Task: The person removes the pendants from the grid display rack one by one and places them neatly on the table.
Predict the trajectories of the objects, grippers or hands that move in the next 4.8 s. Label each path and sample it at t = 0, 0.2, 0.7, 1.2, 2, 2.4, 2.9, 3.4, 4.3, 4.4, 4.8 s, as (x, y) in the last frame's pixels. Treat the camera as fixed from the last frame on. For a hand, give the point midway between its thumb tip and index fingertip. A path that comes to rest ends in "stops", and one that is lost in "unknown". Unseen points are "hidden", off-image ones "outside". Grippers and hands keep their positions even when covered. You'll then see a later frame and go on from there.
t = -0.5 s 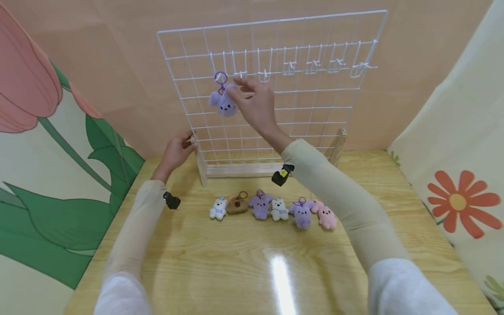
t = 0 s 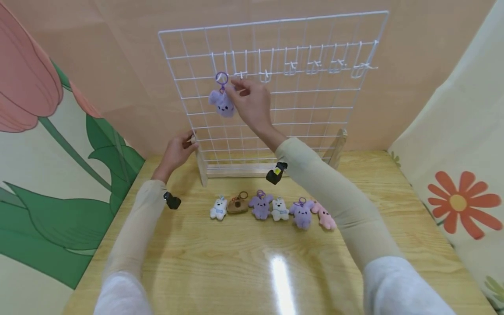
purple plush keychain: (224, 102) (224, 102) (224, 102) (221, 104) (222, 103) (220, 104) (215, 115) (215, 137) (216, 171) (216, 174) (213, 183)
right hand: (236, 83) (236, 82) (234, 80) (234, 79) (234, 82) (234, 85) (226, 92) (225, 118) (225, 157) (225, 160) (222, 171)

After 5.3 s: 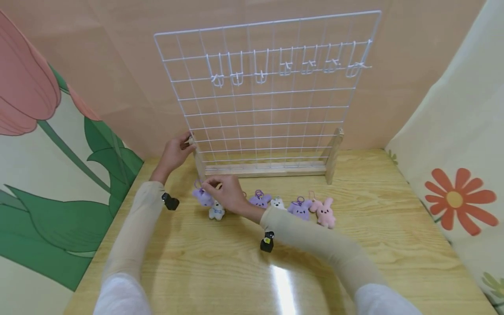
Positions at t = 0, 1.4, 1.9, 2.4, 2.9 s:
purple plush keychain: (204, 196) (198, 211) (200, 210) stops
right hand: (211, 185) (205, 198) (207, 195) (211, 196) (213, 199)

